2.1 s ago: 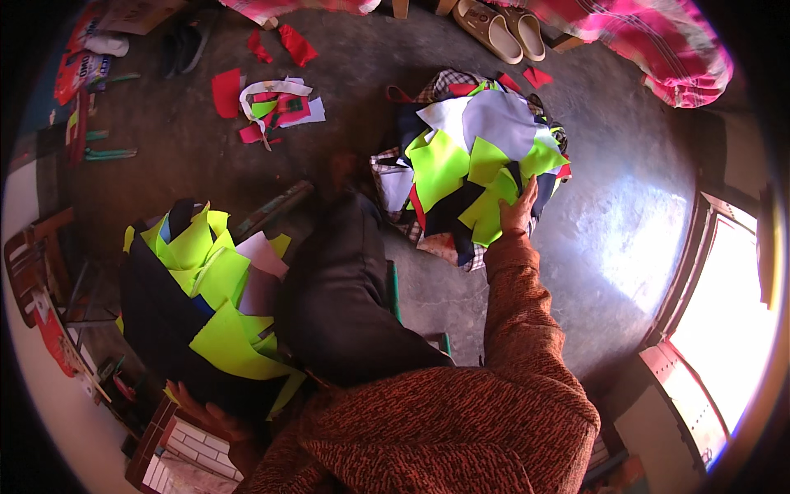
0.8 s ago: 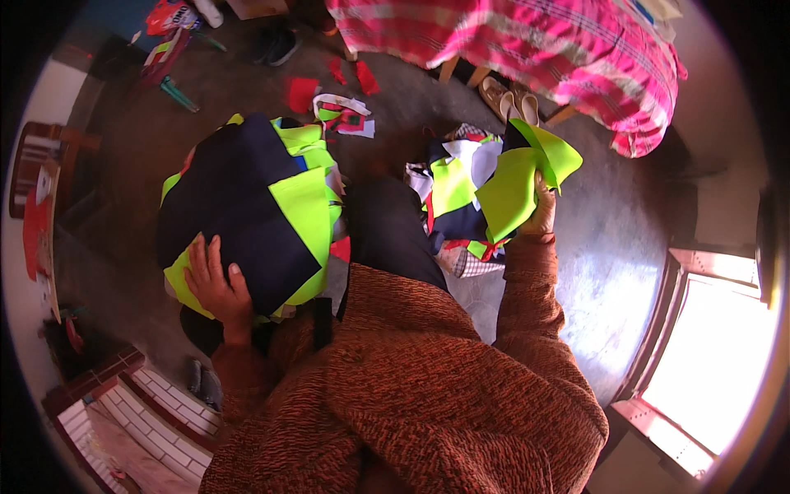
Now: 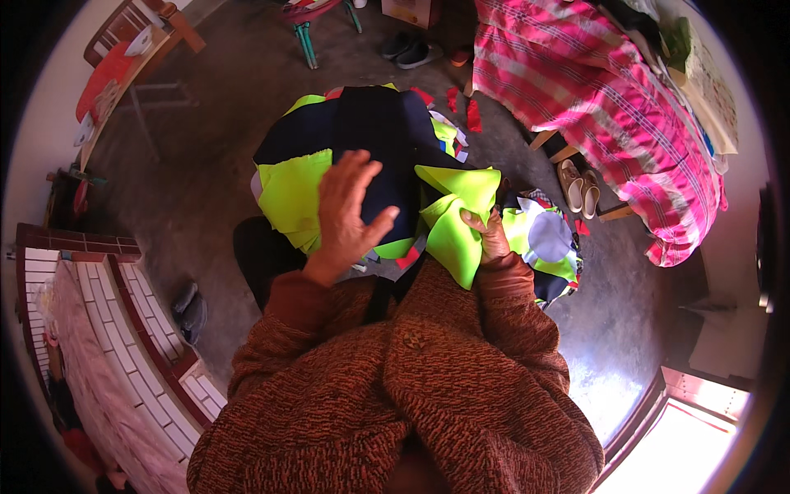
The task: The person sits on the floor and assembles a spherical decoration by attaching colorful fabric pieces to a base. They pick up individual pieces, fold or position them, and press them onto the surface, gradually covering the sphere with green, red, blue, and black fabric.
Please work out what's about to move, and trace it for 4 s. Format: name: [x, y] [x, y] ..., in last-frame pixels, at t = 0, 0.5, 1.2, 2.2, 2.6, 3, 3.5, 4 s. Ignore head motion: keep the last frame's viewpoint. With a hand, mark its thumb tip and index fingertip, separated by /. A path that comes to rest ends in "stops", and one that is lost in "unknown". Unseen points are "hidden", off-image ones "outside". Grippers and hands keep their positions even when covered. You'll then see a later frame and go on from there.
neon green triangular fabric piece: [453, 242] [455, 248] [447, 249] [315, 195] [315, 198] [314, 199] [311, 208] [311, 208]
neon green long fabric piece: hidden hidden hidden [456, 209] [459, 210] [451, 218] [456, 222] [462, 230]
left hand: [390, 206]/[378, 167] [448, 217]/[441, 191] [440, 216]/[444, 203] [265, 168]/[266, 168] [262, 180]/[259, 178] [279, 181]/[261, 172] [435, 217]/[429, 204] [437, 244]/[435, 241]
right hand: [465, 213]/[461, 190] [473, 211]/[464, 187] [459, 206]/[453, 187] [476, 196]/[466, 183] [475, 196]/[470, 181] [464, 200]/[460, 183] [471, 209]/[461, 183] [486, 198]/[465, 185]

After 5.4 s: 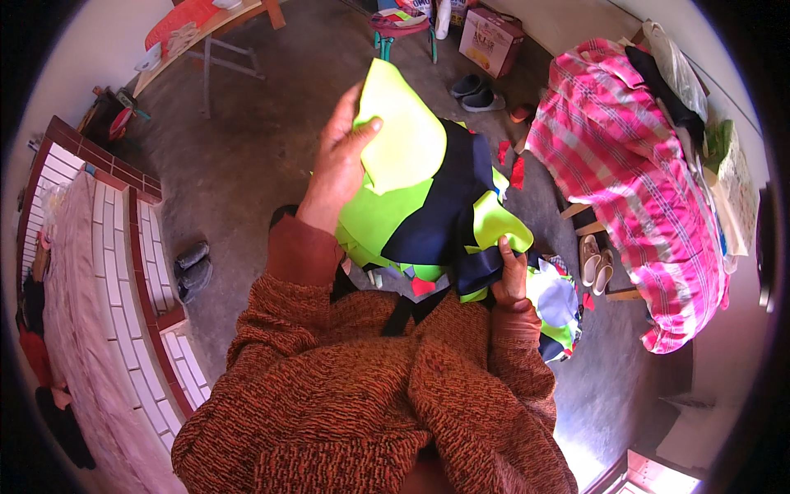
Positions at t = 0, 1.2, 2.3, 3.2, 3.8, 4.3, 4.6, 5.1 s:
neon green long fabric piece: [400, 130] [377, 148] stops
neon green curved fabric piece: [500, 224] [497, 222] [507, 250] [504, 246] [503, 250] [491, 233] [483, 188] [446, 140]
navy fabric piece: [478, 268] [475, 267] [477, 286] [474, 279] [476, 286] [473, 290] [470, 273] [471, 267]
small neon green fabric piece: [473, 295] [472, 294] hidden hidden hidden [484, 276] [486, 266] [484, 265]
left hand: [382, 120]/[376, 85] [341, 155]/[336, 135] [490, 244]/[492, 230] [460, 232]/[456, 203] [490, 243]/[486, 220] [468, 210]/[478, 209] [460, 162]/[478, 156] [419, 138]/[414, 120]
right hand: [504, 238]/[502, 226] [502, 237]/[501, 225] [506, 263]/[501, 238] [511, 260]/[505, 234] [511, 263]/[501, 237] [497, 265]/[493, 247] [496, 264]/[490, 254] [492, 261]/[486, 251]

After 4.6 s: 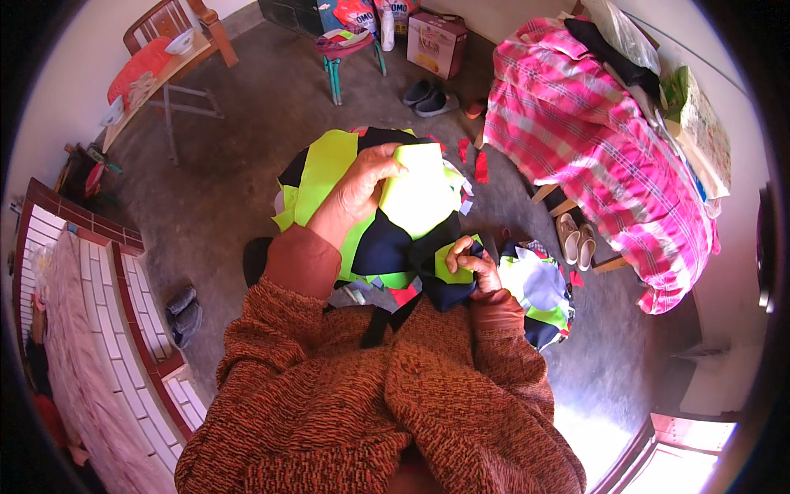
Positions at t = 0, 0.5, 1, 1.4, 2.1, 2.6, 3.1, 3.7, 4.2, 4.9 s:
neon green curved fabric piece: [420, 189] [393, 150] [384, 152] [383, 158] stops
navy fabric piece: [438, 274] [439, 268] [438, 265] [444, 285] [454, 275] [451, 276] [441, 247] [357, 214] [350, 210] [220, 186]
small neon green fabric piece: [453, 264] [451, 264] [452, 263] [451, 261] [448, 253] [459, 249] [486, 261] [487, 258] [467, 278] [449, 286]
left hand: [401, 169]/[420, 160] [370, 153]/[363, 137] [353, 161]/[343, 142] [429, 233]/[427, 214] [446, 279]/[436, 266] [443, 280]/[437, 271] [429, 253]/[432, 241] [330, 185]/[327, 157] [312, 173]/[312, 163] [147, 160]/[148, 170]
right hand: [462, 260]/[455, 252] [458, 259]/[451, 250] [461, 252]/[453, 244] [473, 240]/[458, 238] [476, 241]/[469, 235] [453, 261]/[454, 247] [513, 247]/[508, 244] [524, 257]/[523, 255] [488, 264]/[490, 262] [470, 268]/[470, 267]

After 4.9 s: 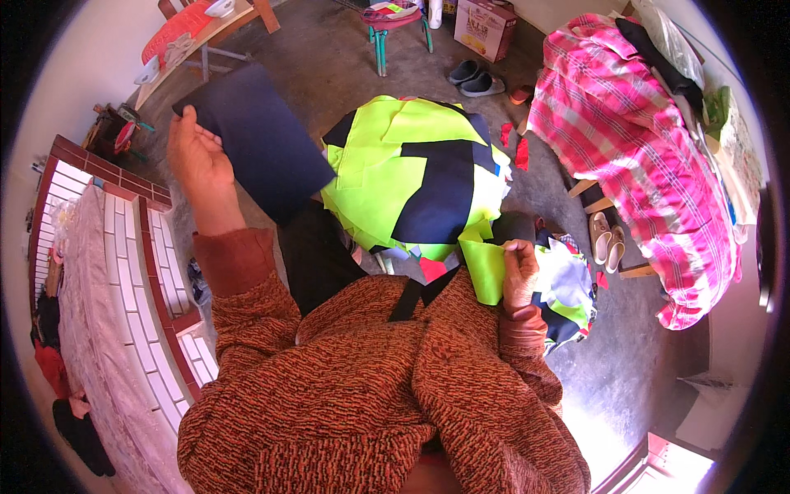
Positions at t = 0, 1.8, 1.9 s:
navy fabric piece: [262, 140] [406, 150] [406, 150]
left hand: [188, 106]/[188, 116] [478, 259]/[476, 246] [478, 255]/[475, 245]

